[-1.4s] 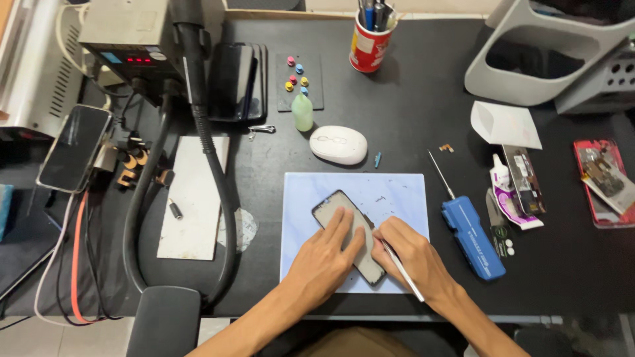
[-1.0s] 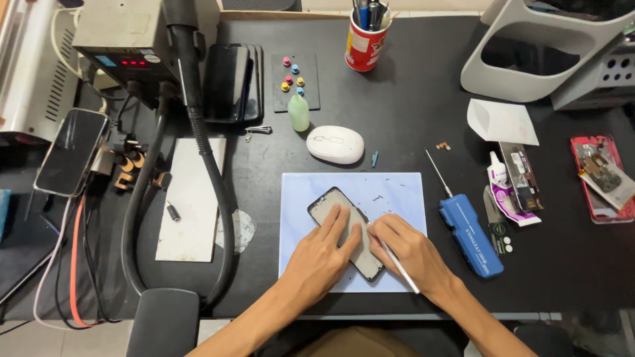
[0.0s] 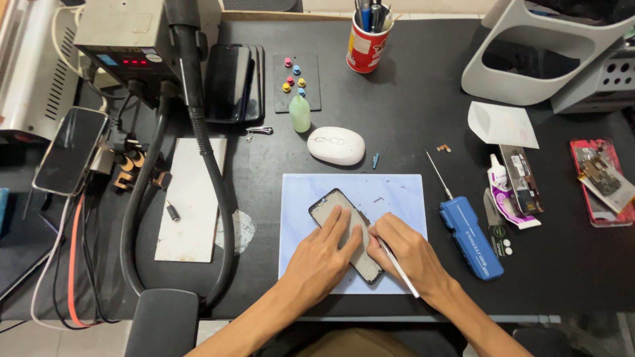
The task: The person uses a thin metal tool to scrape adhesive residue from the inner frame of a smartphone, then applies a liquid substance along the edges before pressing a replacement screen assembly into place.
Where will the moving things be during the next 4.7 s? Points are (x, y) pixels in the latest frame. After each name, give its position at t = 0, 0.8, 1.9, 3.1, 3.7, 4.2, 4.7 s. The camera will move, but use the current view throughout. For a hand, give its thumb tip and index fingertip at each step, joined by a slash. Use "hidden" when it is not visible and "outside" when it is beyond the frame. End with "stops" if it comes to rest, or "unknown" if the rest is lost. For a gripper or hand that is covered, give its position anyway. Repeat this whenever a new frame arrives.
black smartphone frame with grey inner plate: (348, 236) (349, 236) (348, 237) (371, 249) (370, 252) (370, 253) (362, 241)
thin silver scraping knife: (391, 258) (391, 259) (394, 260) (413, 234) (400, 241) (403, 235) (415, 225)
left hand: (340, 257)/(356, 226) (343, 259)/(356, 226) (341, 259)/(356, 227) (358, 259)/(366, 249) (359, 263)/(368, 251) (359, 266)/(368, 250) (354, 266)/(361, 240)
right hand: (372, 242)/(376, 237) (371, 242)/(377, 237) (374, 246)/(377, 239) (375, 229)/(377, 218) (382, 225)/(387, 224) (385, 223)/(390, 220) (389, 216)/(394, 210)

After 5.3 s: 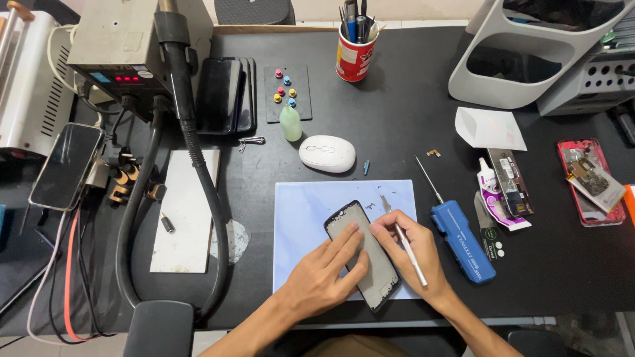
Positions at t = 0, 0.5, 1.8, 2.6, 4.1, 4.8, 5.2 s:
black smartphone frame with grey inner plate: (362, 256) (362, 256) (359, 252) (360, 251) (361, 253) (350, 246) (351, 245)
thin silver scraping knife: (406, 243) (394, 248) (414, 239) (400, 247) (403, 243) (393, 268) (392, 282)
left hand: (354, 269)/(360, 255) (355, 273)/(360, 255) (353, 273)/(357, 250) (354, 271)/(358, 251) (354, 273)/(362, 248) (346, 270)/(351, 232) (344, 270)/(351, 232)
right hand: (373, 229)/(373, 231) (374, 235)/(381, 234) (397, 222)/(401, 225) (375, 235)/(378, 228) (385, 229)/(387, 226) (371, 251)/(374, 244) (375, 266)/(377, 259)

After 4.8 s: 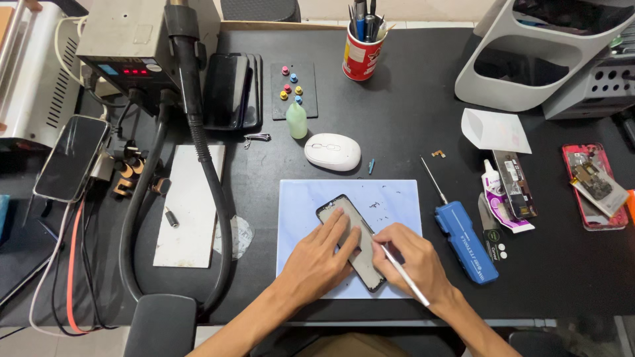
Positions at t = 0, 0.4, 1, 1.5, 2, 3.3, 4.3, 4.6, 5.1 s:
black smartphone frame with grey inner plate: (354, 243) (354, 242) (356, 242) (355, 241) (353, 240) (353, 241) (359, 255) stops
thin silver scraping knife: (397, 266) (396, 280) (414, 249) (412, 250) (416, 249) (411, 252) (396, 271) stops
left hand: (349, 267)/(356, 228) (347, 267)/(355, 228) (347, 268)/(354, 228) (345, 265)/(353, 227) (344, 268)/(351, 228) (343, 262)/(353, 226) (348, 273)/(361, 241) stops
right hand: (375, 248)/(378, 242) (379, 263)/(381, 256) (397, 229)/(402, 224) (391, 232)/(397, 224) (402, 228)/(397, 220) (382, 245)/(385, 241) (373, 251)/(378, 243) (375, 251)/(381, 244) (371, 246)/(379, 243)

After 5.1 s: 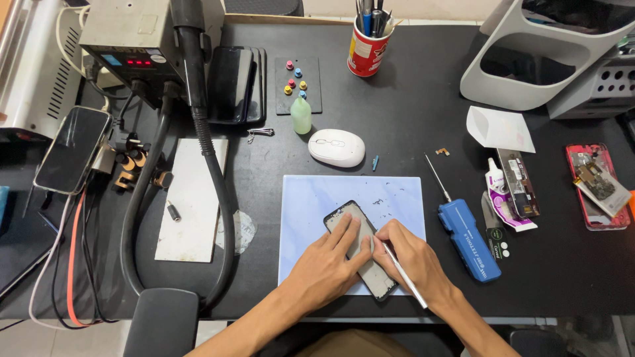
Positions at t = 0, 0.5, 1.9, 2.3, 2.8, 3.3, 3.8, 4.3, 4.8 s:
thin silver scraping knife: (398, 267) (395, 262) (394, 262) (399, 265) (397, 263) (393, 255) (404, 267) (401, 264) (395, 255)

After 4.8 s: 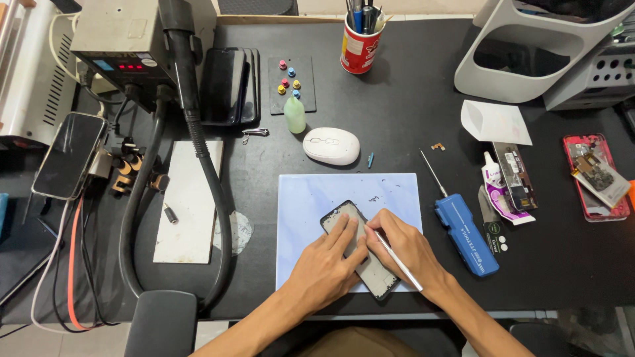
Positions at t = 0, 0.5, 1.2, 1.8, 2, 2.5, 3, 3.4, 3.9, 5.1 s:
right hand: (367, 234)/(376, 229) (369, 234)/(378, 230) (371, 246)/(378, 240) (372, 246)/(378, 238) (372, 244)/(378, 236) (372, 244)/(377, 235) (370, 234)/(374, 226) stops

